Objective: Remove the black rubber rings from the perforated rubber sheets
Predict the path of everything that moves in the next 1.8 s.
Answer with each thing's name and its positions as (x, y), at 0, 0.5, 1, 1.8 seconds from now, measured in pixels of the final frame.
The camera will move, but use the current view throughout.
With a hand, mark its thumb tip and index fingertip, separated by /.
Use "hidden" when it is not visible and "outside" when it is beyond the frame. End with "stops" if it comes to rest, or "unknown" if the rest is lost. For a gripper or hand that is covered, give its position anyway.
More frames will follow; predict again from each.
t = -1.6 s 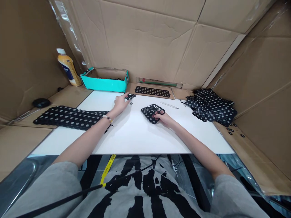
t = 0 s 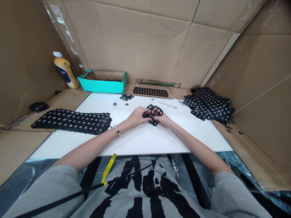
left hand: (151, 119)/(150, 115) (148, 114)/(147, 114) (120, 98)/(118, 94) (122, 102)/(122, 96)

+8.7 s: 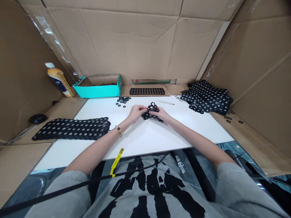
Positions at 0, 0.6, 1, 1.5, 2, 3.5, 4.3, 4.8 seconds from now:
left hand: (146, 109)/(147, 109) (139, 105)/(139, 104) (144, 109)/(146, 110) (133, 104)/(134, 101) (139, 104)/(139, 107) (148, 113)/(147, 114) (126, 100)/(127, 101) (150, 115)/(150, 114)

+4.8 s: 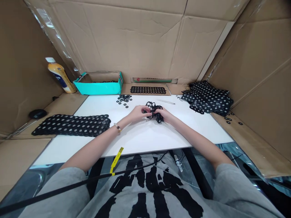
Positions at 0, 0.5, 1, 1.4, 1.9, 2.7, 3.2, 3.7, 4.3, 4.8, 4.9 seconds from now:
left hand: (151, 114)/(150, 112) (150, 112)/(148, 111) (153, 114)/(152, 115) (142, 105)/(142, 107) (137, 103)/(137, 101) (133, 101)/(135, 101) (151, 114)/(149, 112) (130, 100)/(130, 100) (148, 115)/(147, 113) (130, 100)/(128, 96) (132, 101)/(130, 98)

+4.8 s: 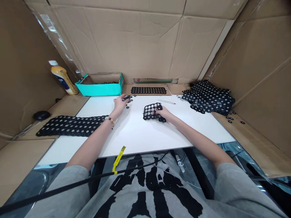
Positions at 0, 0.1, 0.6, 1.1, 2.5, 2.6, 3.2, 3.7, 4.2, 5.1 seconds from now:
left hand: (130, 100)/(128, 97) (133, 101)/(131, 98) (145, 112)/(145, 113) (128, 99)/(125, 95) (147, 111)/(148, 112) (141, 106)/(142, 109) (151, 113)/(151, 113) (138, 105)/(137, 97) (150, 112)/(150, 111) (152, 111)/(151, 113)

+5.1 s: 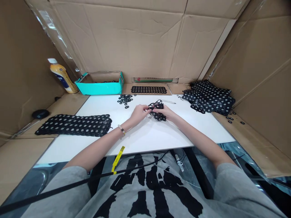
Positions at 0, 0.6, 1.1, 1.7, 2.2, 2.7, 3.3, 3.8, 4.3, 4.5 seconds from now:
left hand: (152, 110)/(151, 112) (147, 108)/(147, 106) (149, 109)/(148, 112) (140, 103)/(141, 100) (150, 111)/(149, 111) (133, 101)/(134, 96) (143, 106)/(143, 105) (152, 114)/(151, 112) (134, 100)/(133, 99) (138, 102)/(137, 96)

